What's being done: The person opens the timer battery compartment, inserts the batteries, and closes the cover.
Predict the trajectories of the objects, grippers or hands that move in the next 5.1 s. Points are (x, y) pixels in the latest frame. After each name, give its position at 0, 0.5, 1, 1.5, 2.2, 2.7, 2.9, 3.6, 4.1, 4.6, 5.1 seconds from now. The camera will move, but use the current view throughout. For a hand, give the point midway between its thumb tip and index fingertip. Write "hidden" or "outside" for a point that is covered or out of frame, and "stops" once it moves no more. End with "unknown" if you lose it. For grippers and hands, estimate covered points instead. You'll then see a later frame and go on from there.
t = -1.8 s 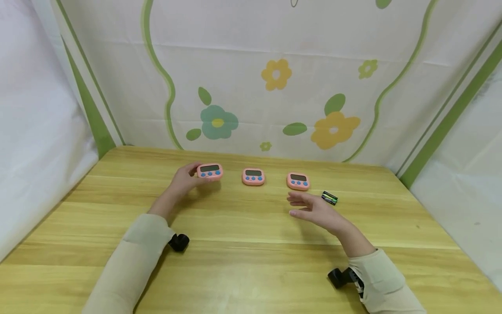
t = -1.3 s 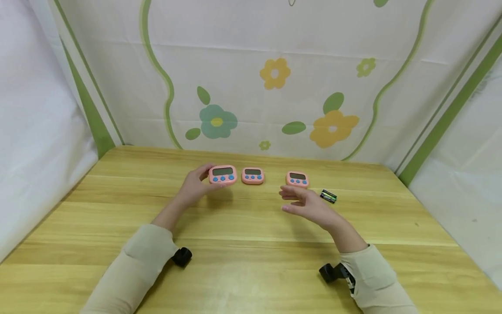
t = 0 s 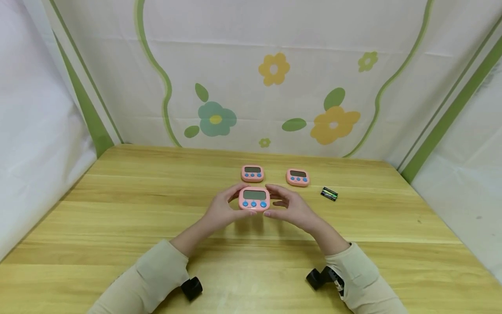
pink digital timer: (254, 199) (256, 201) (256, 202) (257, 201) (257, 200) (257, 198) (256, 198) (255, 203) (255, 208) stops

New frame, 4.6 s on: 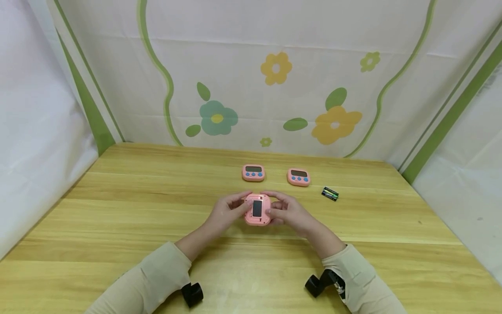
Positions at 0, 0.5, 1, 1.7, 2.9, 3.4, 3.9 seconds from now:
left hand: (252, 199) (252, 204) (252, 206) stops

